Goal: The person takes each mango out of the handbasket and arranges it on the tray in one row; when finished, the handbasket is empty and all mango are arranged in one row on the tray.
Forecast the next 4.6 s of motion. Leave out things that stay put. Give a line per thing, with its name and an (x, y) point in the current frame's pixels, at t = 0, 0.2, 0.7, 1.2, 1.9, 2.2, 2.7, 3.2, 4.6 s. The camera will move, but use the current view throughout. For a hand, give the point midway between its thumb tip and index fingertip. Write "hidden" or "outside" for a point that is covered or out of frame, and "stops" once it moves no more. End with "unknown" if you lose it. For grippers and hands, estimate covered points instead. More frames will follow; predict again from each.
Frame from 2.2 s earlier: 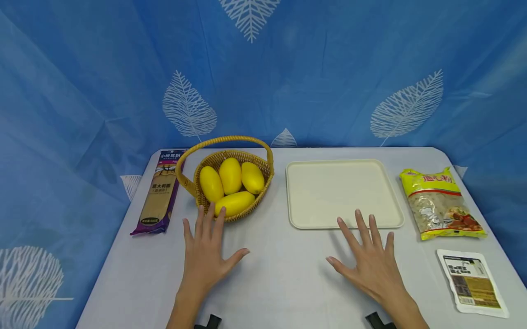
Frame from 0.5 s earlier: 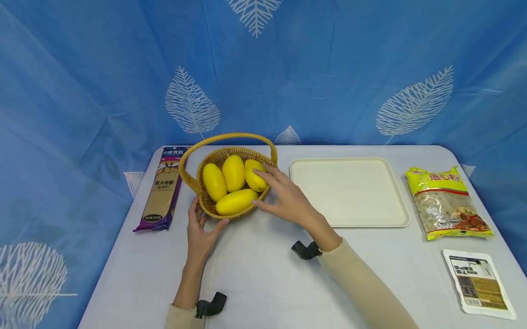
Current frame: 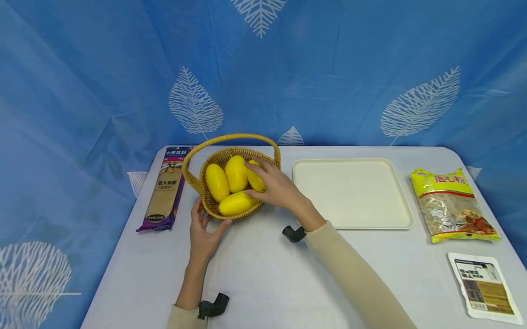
yellow mango: (257, 175) (257, 175) (256, 177) (258, 175) (256, 173) (258, 175) (272, 185) (302, 184) (312, 187)
right hand: (247, 178) (246, 178) (249, 181) (251, 179) (250, 179) (252, 182) (270, 195) (302, 193) (313, 189)

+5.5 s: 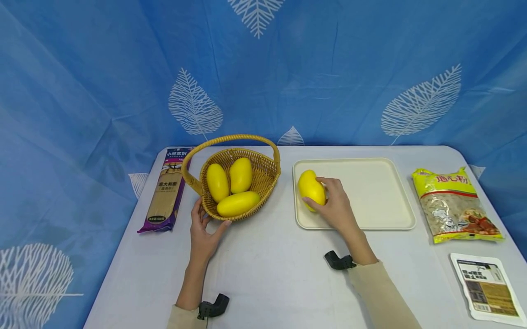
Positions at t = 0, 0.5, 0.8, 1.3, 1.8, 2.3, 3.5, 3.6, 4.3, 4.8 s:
right hand: (313, 189) (315, 189) (316, 188) (320, 183) (310, 186) (278, 194) (240, 176) (238, 175) (231, 177) (233, 181)

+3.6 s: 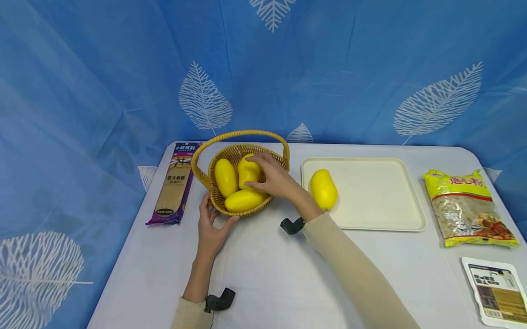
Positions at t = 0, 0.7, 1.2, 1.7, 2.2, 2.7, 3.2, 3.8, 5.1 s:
yellow mango: (249, 172) (248, 172) (248, 172) (248, 171) (248, 170) (248, 169) (251, 172) (271, 182) (339, 174)
right hand: (247, 172) (240, 173) (241, 177) (242, 177) (241, 175) (241, 174) (245, 181) (268, 197) (339, 184)

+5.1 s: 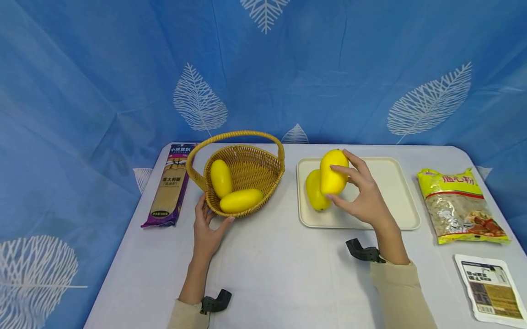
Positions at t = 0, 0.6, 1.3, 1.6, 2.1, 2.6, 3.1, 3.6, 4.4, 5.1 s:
yellow mango: (333, 174) (349, 182) (345, 187) stops
right hand: (333, 184) (350, 186) (344, 190) (344, 190) (345, 189) (347, 187) (347, 185) (326, 189) (265, 200) (240, 198)

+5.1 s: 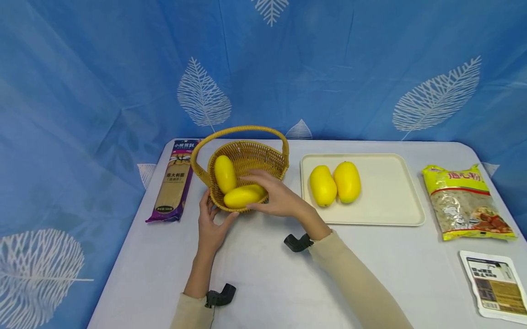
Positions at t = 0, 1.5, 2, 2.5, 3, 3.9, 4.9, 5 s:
yellow mango: (225, 174) (226, 173) (226, 171) (227, 168) (230, 167) (252, 178) (292, 183) (298, 181)
right hand: (244, 193) (221, 179) (222, 176) (224, 171) (228, 171) (253, 186) (295, 195) (301, 192)

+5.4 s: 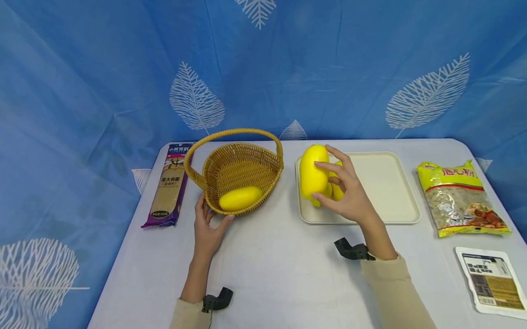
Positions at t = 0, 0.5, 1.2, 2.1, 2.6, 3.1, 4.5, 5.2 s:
yellow mango: (315, 171) (344, 165) (373, 174) (368, 182) (369, 185) (371, 185) (376, 185) (376, 185)
right hand: (318, 182) (349, 173) (379, 176) (373, 183) (374, 181) (374, 180) (379, 175) (338, 183)

